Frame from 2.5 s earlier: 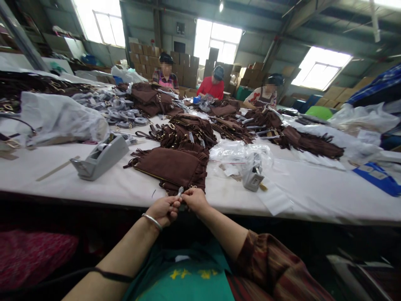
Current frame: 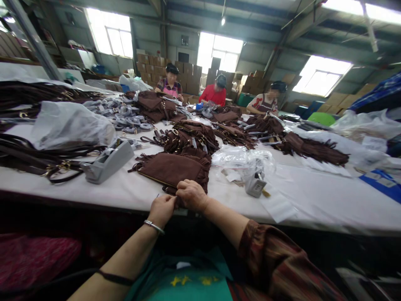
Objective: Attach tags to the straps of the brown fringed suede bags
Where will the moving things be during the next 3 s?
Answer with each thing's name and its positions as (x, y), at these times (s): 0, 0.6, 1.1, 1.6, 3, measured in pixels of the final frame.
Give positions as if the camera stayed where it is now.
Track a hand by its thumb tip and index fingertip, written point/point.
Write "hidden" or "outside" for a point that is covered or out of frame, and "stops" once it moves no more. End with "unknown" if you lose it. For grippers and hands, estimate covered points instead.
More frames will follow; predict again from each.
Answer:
brown fringed suede bag: (174, 170) (175, 171) (178, 172) (181, 169) (194, 165)
left hand: (177, 198)/(177, 204) (186, 196)/(182, 203) (174, 188)/(171, 192) (173, 164)/(173, 161) (193, 210)/(188, 210)
right hand: (177, 199)/(180, 198) (208, 206)/(202, 204) (198, 212)/(200, 208) (193, 220)/(194, 215) (231, 189)/(227, 186)

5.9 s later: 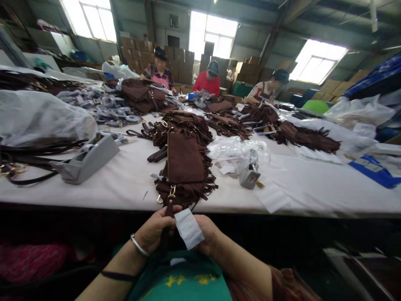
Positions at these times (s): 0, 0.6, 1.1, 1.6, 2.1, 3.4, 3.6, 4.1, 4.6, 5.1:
translucent strap sleeve: (189, 228) (179, 239) (185, 235) (180, 241) (184, 239) (183, 237) (187, 237) (185, 238) (181, 233) (176, 235)
left hand: (180, 222)/(182, 209) (181, 212)/(180, 215) (175, 219)/(175, 224) (174, 212)/(176, 212) (179, 210)/(180, 206) (174, 221)/(178, 227) (177, 225)/(177, 230) (174, 214)/(175, 216) (173, 208)/(172, 215) (169, 207)/(166, 215)
right hand: (182, 221)/(182, 227) (184, 230)/(182, 228) (187, 206)/(187, 211) (184, 222)/(189, 226) (182, 227)/(183, 230) (173, 205)/(176, 212) (173, 205)/(174, 209) (176, 217)/(177, 218) (177, 231)/(181, 238) (174, 238)/(174, 238)

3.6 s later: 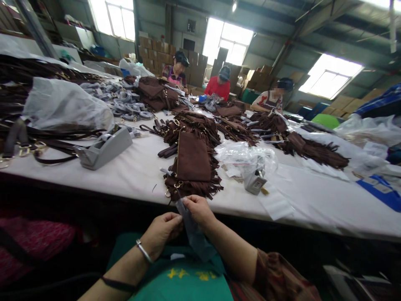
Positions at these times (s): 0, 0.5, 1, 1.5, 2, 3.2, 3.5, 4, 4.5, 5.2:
translucent strap sleeve: (193, 230) (190, 231) (187, 226) (183, 227) (186, 229) (162, 230) (163, 227) (172, 216) (165, 218) (159, 227)
left hand: (185, 217)/(183, 223) (181, 207)/(182, 209) (182, 201)/(179, 208) (177, 200)/(174, 207) (179, 197)/(178, 204) (180, 197)/(176, 202) (183, 197)/(179, 200) (180, 196)/(180, 205) (176, 208)/(174, 209) (176, 203)/(173, 205)
right hand: (182, 198)/(182, 203) (183, 210)/(183, 212) (185, 223)/(186, 231) (181, 228)/(180, 230) (185, 226)/(183, 227) (160, 233)/(163, 236) (162, 229)/(164, 233) (174, 208)/(176, 214) (188, 206)/(183, 201) (175, 201)/(175, 199)

